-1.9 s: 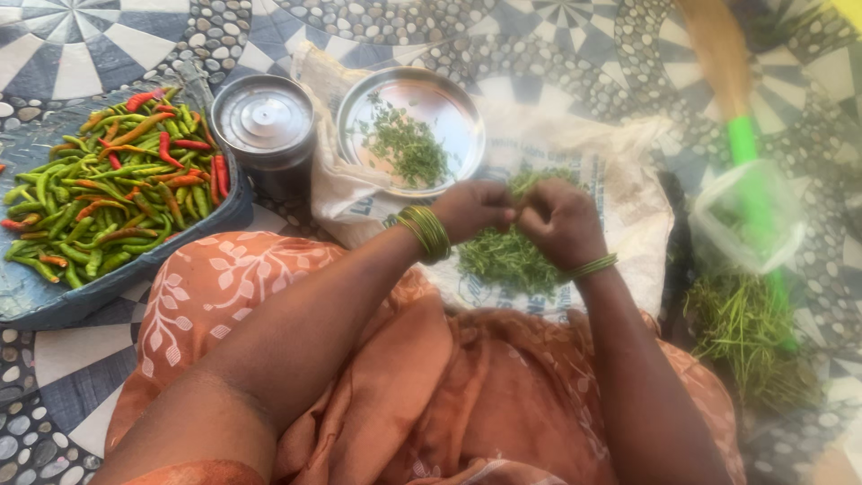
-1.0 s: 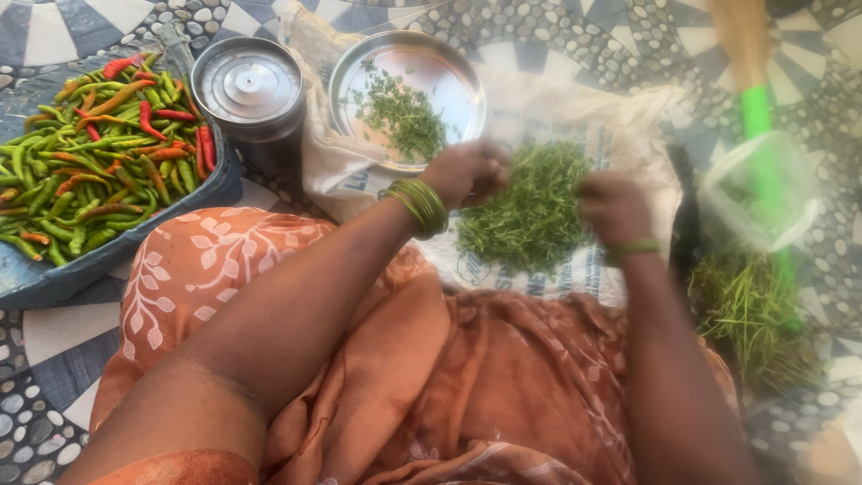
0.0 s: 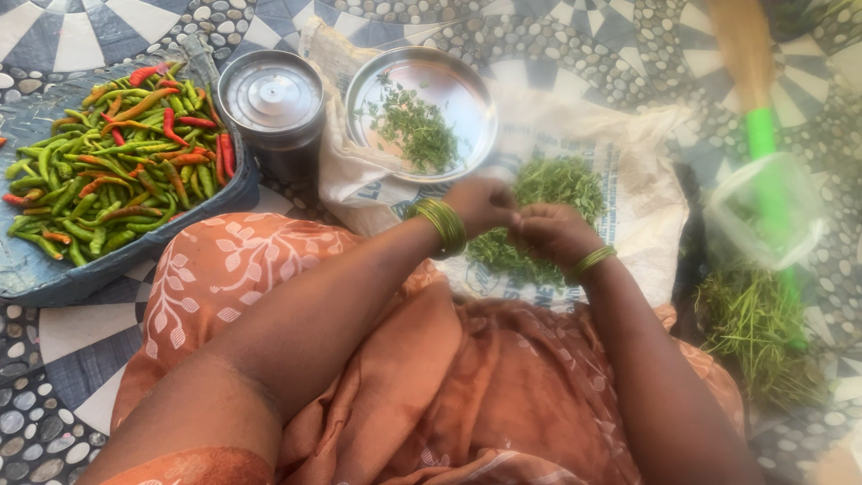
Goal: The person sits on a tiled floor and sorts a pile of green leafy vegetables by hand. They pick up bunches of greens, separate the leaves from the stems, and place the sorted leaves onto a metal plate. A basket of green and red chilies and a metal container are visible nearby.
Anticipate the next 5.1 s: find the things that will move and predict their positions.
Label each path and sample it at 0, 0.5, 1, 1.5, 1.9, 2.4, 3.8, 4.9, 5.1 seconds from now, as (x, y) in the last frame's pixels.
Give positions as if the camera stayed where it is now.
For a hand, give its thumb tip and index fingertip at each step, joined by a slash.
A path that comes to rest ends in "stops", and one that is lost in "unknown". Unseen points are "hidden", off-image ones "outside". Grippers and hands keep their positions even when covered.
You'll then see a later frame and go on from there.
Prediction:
left hand: (518, 221)/(515, 216) (526, 213)/(523, 219) (513, 171)/(499, 193) (493, 162)/(478, 193) (488, 154)/(481, 183) (487, 207)/(486, 217) (504, 217)/(495, 227) (510, 220)/(502, 232) (498, 214)/(479, 221)
right hand: (513, 221)/(518, 233) (516, 214)/(529, 227) (536, 208)/(538, 203) (495, 266)/(492, 261) (504, 243)/(507, 244) (516, 234)/(521, 232) (549, 205)/(554, 203) (517, 214)/(519, 222) (537, 198)/(534, 205)

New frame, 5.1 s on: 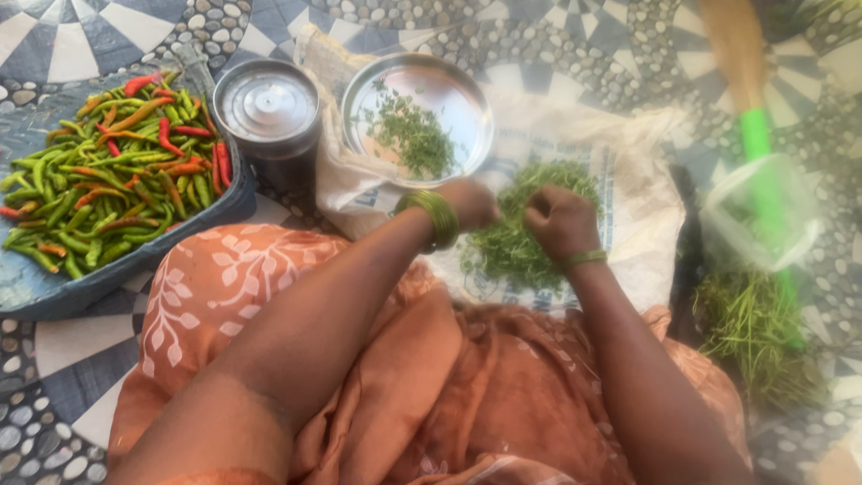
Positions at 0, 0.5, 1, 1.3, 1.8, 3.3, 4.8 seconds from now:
left hand: (494, 221)/(476, 227) (424, 75)/(429, 80) (451, 75)/(432, 60) (466, 84)/(462, 76) (476, 99)/(474, 96) (549, 202)/(546, 201) (424, 91)/(379, 63)
right hand: (533, 204)/(531, 211) (533, 148)/(537, 160) (566, 219)/(564, 206) (606, 186)/(609, 183) (609, 178)/(615, 172) (561, 187)/(558, 183) (515, 236)/(513, 237)

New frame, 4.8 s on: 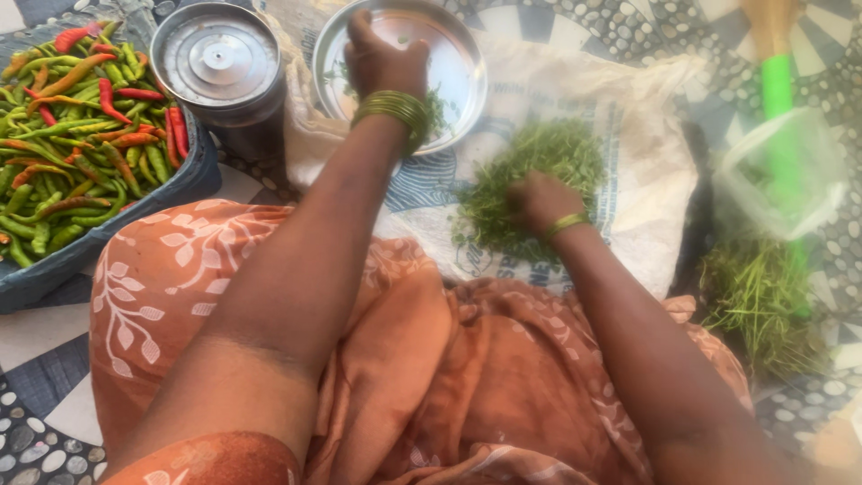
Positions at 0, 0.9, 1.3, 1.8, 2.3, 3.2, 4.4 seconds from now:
left hand: (419, 47)/(367, 13) (553, 183)/(546, 189) (550, 188)/(537, 201) (524, 153)/(504, 166) (428, 39)/(409, 36) (502, 71)/(496, 89) (546, 163)/(539, 173)
right hand: (520, 211)/(518, 212) (570, 166)/(569, 168) (560, 173)/(558, 178) (690, 164)/(689, 170) unknown

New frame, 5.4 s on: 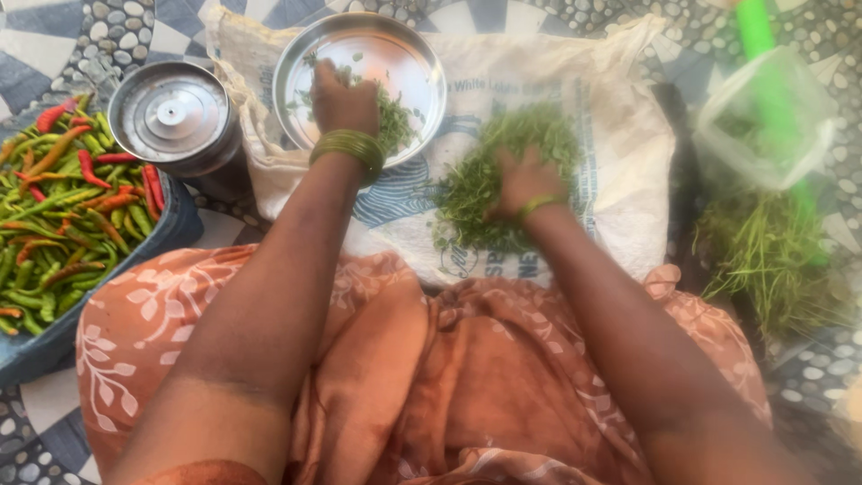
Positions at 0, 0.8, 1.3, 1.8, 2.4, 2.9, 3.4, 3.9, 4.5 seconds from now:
left hand: (367, 83)/(332, 60) (507, 145)/(507, 111) (452, 123)/(458, 113) (464, 127)/(471, 120) (468, 186)/(458, 154) (489, 164)/(495, 154) (467, 132)/(463, 120) (488, 150)/(490, 127) (459, 133)/(454, 135)
right hand: (492, 209)/(500, 151) (531, 133)/(520, 123) (524, 111)/(531, 120) (522, 179)/(523, 184) (496, 173)/(508, 178) (468, 165)/(472, 166) (501, 205)/(495, 165) (497, 157)/(500, 168) (535, 196)/(548, 166)

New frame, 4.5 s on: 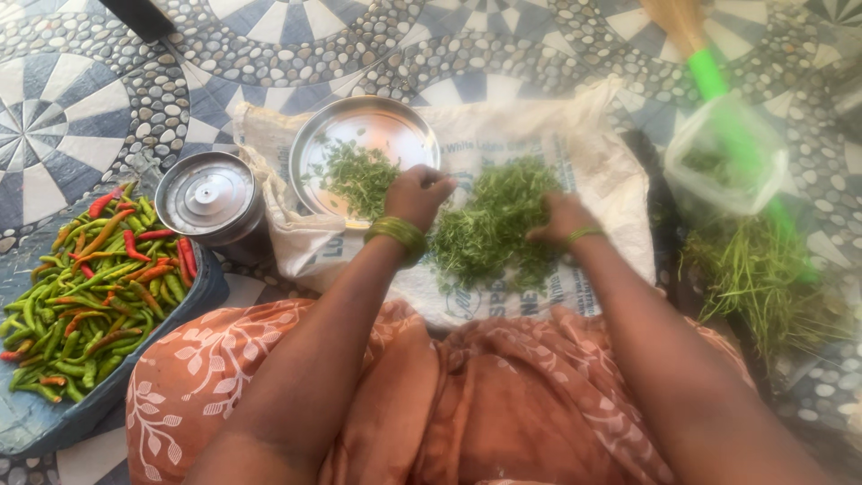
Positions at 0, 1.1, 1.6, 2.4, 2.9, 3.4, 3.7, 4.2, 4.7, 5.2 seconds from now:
pile of leafy greens: (494, 224) (488, 231) (497, 228) (498, 233) (476, 238) stops
left hand: (451, 187)/(448, 188) (450, 189)/(459, 185) (462, 271)/(469, 237) (467, 248)/(473, 231) (494, 205)/(495, 190) (483, 205)/(482, 213) (478, 204)/(477, 216) (467, 198)/(461, 208) (363, 144)/(352, 139) (380, 141)/(329, 110)
right hand: (527, 237)/(537, 208) (531, 175)/(530, 171) (521, 195)/(521, 201) (521, 204)/(528, 208) (509, 206)/(511, 207) (488, 204)/(493, 207) (484, 195)/(491, 209) (557, 168)/(556, 163) (677, 178)/(682, 175) (516, 216)/(522, 222)

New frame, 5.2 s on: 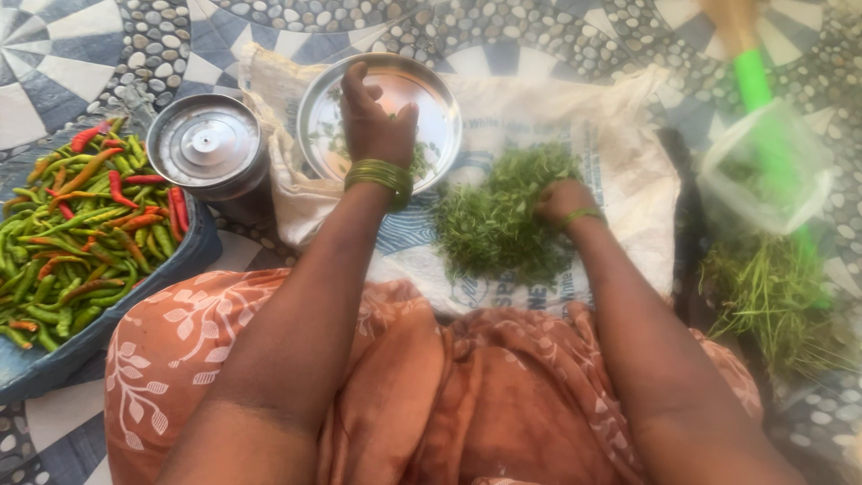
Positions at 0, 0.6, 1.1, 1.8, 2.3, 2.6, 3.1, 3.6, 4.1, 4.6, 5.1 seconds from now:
white printed sack: (471, 170) (471, 170) (471, 170) (471, 170) (471, 170) (471, 170) (471, 170) (467, 184) (501, 171) (479, 168) (482, 133)
left hand: (410, 109)/(361, 67) (538, 196)/(535, 194) (520, 185)/(518, 194) (408, 121)/(394, 101) (387, 120)/(385, 94) (402, 112)/(387, 96) (420, 113)/(410, 103) (433, 133)/(420, 119) (563, 292)/(589, 239) (545, 261)/(554, 232) (530, 240)/(527, 203)
right hand: (535, 207)/(540, 214) (548, 190)/(551, 194) (531, 175)/(530, 182) (822, 203)/(826, 199) (633, 188)/(639, 159) (463, 266)/(448, 226) (500, 217)/(505, 194) (586, 219)/(631, 193) (584, 200)/(592, 179) (624, 218)/(627, 220) (604, 196)/(627, 180)

